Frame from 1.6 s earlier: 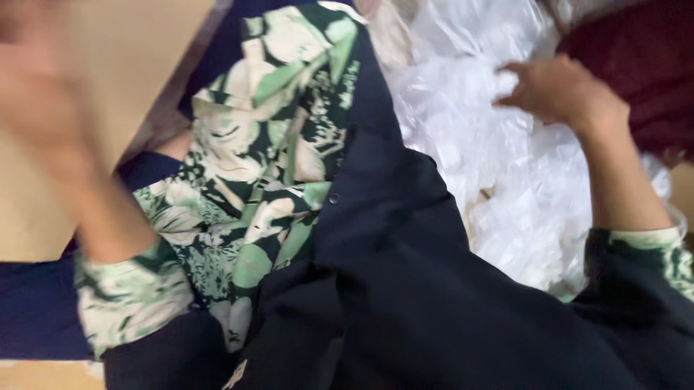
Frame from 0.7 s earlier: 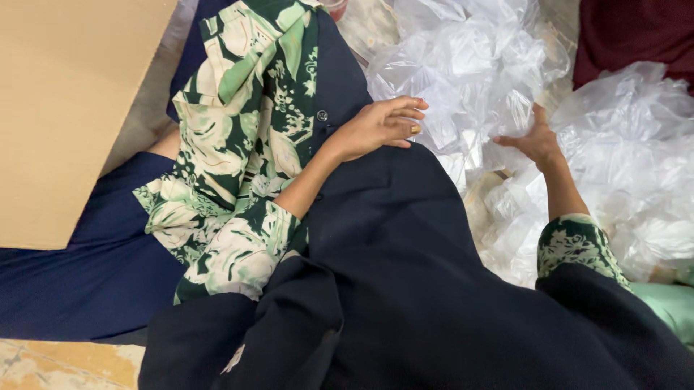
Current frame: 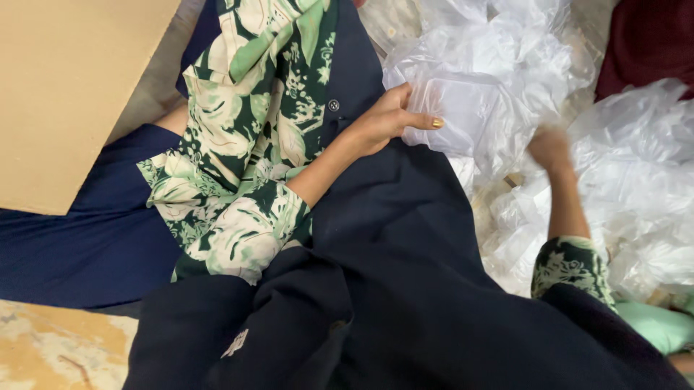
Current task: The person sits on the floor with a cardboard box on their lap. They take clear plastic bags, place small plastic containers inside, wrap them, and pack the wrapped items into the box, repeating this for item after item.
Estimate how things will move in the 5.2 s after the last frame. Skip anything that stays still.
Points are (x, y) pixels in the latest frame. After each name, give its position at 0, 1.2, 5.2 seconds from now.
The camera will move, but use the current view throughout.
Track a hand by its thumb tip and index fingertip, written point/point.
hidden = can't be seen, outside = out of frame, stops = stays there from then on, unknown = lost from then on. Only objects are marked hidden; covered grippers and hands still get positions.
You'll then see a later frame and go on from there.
bagged clear plastic container: (450, 110) outside hidden
left hand: (439, 126)/(437, 99) outside outside
right hand: (523, 134)/(519, 121) outside outside

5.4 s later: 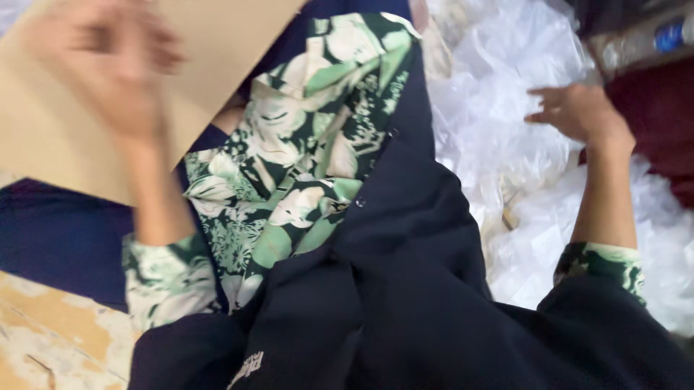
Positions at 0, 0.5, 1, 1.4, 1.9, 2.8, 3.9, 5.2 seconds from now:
bagged clear plastic container: hidden (549, 138) (478, 133) (465, 144) (409, 22) outside hidden hidden
bagged clear plastic container: hidden hidden hidden (538, 131) (521, 42) outside hidden hidden
left hand: (128, 3)/(149, 28) (461, 137)/(446, 142) (491, 144)/(478, 118) (468, 149)/(464, 127) (378, 64)/(369, 17) outside outside (426, 106)/(433, 99)
right hand: (529, 120)/(533, 89) (522, 147)/(576, 136) (540, 140)/(552, 117) (517, 150)/(560, 130) (528, 53)/outside outside outside (482, 187)/(494, 169)

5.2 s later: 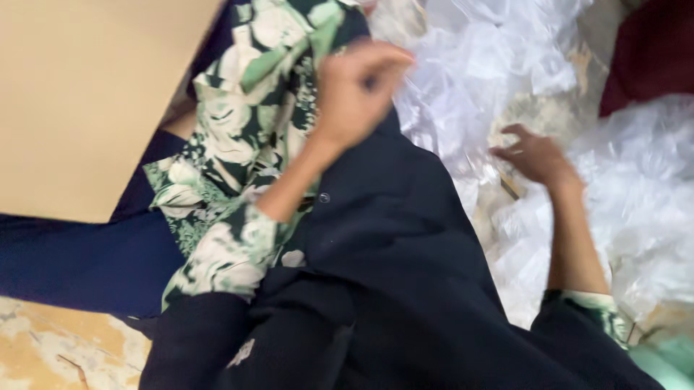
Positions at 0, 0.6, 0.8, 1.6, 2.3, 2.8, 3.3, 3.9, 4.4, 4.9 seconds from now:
bagged clear plastic container: hidden (473, 148) (462, 111) (446, 97) (321, 60) (263, 56) (241, 57) (72, 125) outside hidden
bagged clear plastic container: hidden hidden hidden hidden hidden (422, 108) (397, 7) outside outside outside
left hand: (389, 77)/(395, 67) (469, 150)/(465, 115) (443, 111)/(440, 89) (421, 100)/(425, 64) (276, 64)/(285, 43) (234, 66)/(248, 37) (203, 78)/(218, 60) (68, 168)/(39, 120) outside outside
right hand: (488, 156)/(502, 134) (517, 134)/(504, 106) (466, 178)/(457, 172) (476, 180)/(468, 176) (461, 158)/(489, 145) (422, 101)/(441, 93) (406, 6)/outside outside outside outside

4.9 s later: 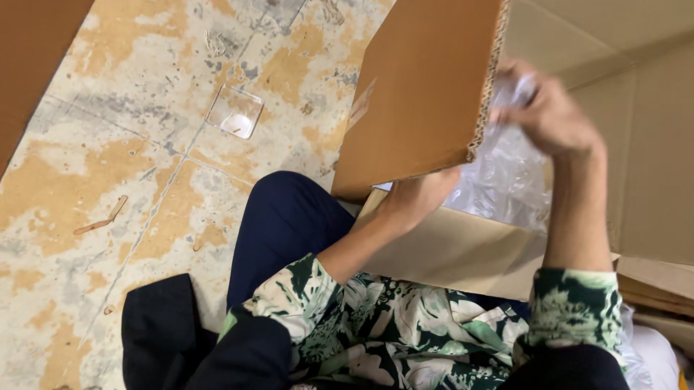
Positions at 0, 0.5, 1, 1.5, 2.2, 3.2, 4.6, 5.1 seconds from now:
left hand: (459, 161)/(458, 150) (463, 221)/(464, 201) (465, 243)/(467, 220) (478, 202)/(480, 185) (439, 165)/(429, 168) outside (494, 383)/(500, 380) (493, 385)/(503, 366)
right hand: (484, 115)/(484, 75) (430, 75)/(436, 64) unknown

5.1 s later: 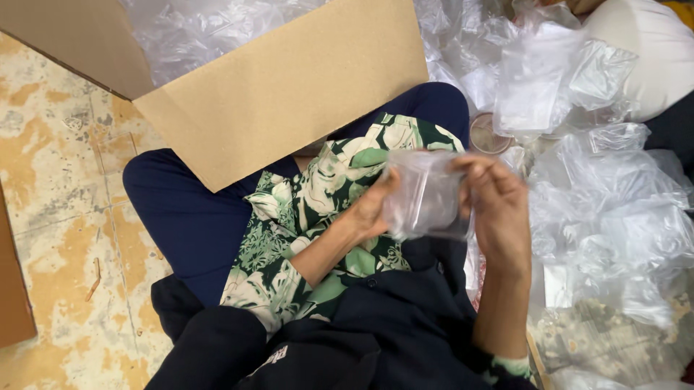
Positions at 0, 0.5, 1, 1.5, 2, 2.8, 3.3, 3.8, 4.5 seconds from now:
bagged clear plastic container: (428, 195) (408, 184) (410, 184) (410, 180) (403, 178) outside hidden hidden hidden
left hand: (394, 174)/(431, 158) (392, 166)/(419, 164) (403, 163)/(417, 156) (401, 158)/(420, 156) (403, 160)/(416, 158) (254, 67)/(230, 49) (268, 96)/(242, 82) (226, 61)/(229, 50) (477, 180)/(488, 156)
right hand: (474, 171)/(458, 167) (528, 163)/(518, 159) (427, 183)/(440, 153) (411, 200)/(426, 159) (414, 193)/(425, 147) (305, 6)/outside (277, 79)/(266, 51) (480, 169)/(489, 149) (481, 194)/(512, 156)

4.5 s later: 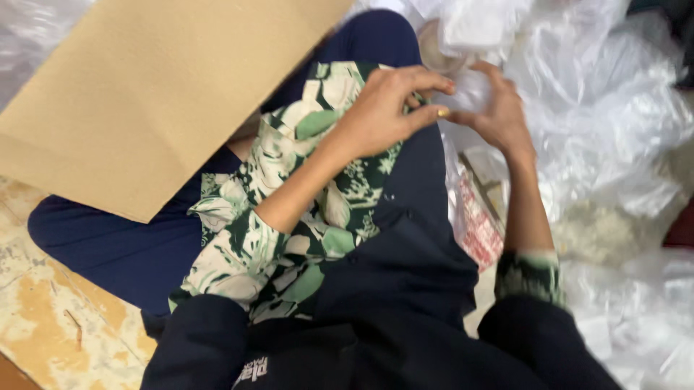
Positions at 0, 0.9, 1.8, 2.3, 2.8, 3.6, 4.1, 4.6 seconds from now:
bagged clear plastic container: hidden hidden hidden hidden hidden (458, 197) (481, 200) (370, 97)
left hand: (442, 118)/(450, 83) outside (19, 32)/outside (58, 58)/(0, 31) (103, 56)/(86, 56) (474, 197)/(483, 128) (479, 216)/(476, 161) (365, 114)/(341, 53)
right hand: (451, 120)/(477, 65) outside outside outside (469, 152)/(463, 112) (443, 200)/(470, 159) (537, 184)/(554, 169) (511, 137)/(546, 96)

